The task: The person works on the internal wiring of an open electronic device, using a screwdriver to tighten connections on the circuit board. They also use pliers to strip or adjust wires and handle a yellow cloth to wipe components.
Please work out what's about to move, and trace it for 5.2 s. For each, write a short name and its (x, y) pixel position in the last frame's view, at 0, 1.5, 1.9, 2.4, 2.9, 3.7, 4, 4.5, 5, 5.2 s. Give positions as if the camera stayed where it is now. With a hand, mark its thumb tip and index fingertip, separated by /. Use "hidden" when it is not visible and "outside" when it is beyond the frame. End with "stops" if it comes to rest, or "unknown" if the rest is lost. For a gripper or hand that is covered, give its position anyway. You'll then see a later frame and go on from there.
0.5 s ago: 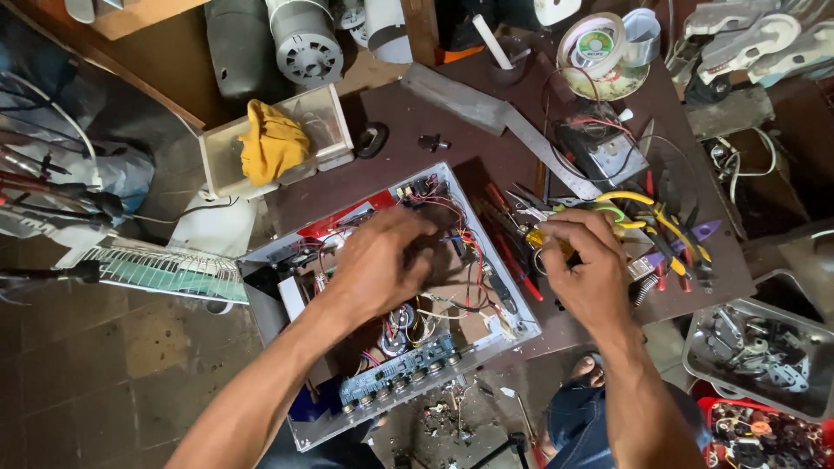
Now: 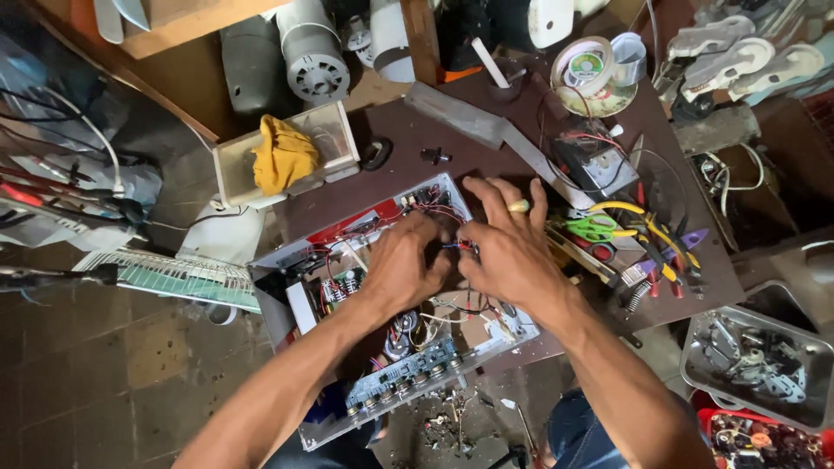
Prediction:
yellow-handled screwdriver: (519, 206) (514, 208) (511, 218) (504, 232) (506, 204) (506, 203) (513, 204) (518, 205) stops
white power cord: hidden hidden (253, 391) (197, 454) (222, 420) (233, 410) stops
thin red and black wires: (467, 248) (460, 249) (460, 269) (444, 295) (450, 269) (452, 260) (454, 257) (452, 261) stops
left hand: (443, 264)/(444, 248) (348, 279)/(350, 276) (177, 463)/outside (273, 371)/(274, 357) (429, 301)/(434, 299) (446, 262)/(442, 247) (442, 261)/(433, 241) (436, 300)/(440, 296) (447, 278)/(448, 277) (444, 286)/(451, 283)
right hand: (470, 257)/(467, 240) (463, 264)/(466, 244) (474, 275)/(460, 260) (451, 290)/(446, 287) (453, 267)/(447, 252) (462, 262)/(464, 252) (463, 262)/(465, 252) (458, 257)/(463, 247) stops

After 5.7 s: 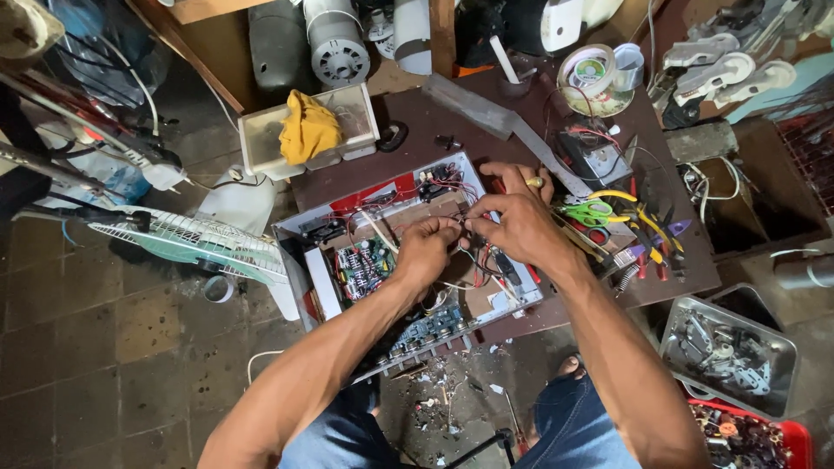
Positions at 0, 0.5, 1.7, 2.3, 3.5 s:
yellow-handled screwdriver: (534, 182) (533, 181) (497, 164) (512, 165) (510, 165)
left hand: (462, 235)/(468, 237) (463, 233)/(470, 235) (453, 243)/(446, 227) (471, 231)/(458, 206) (471, 224)/(450, 207)

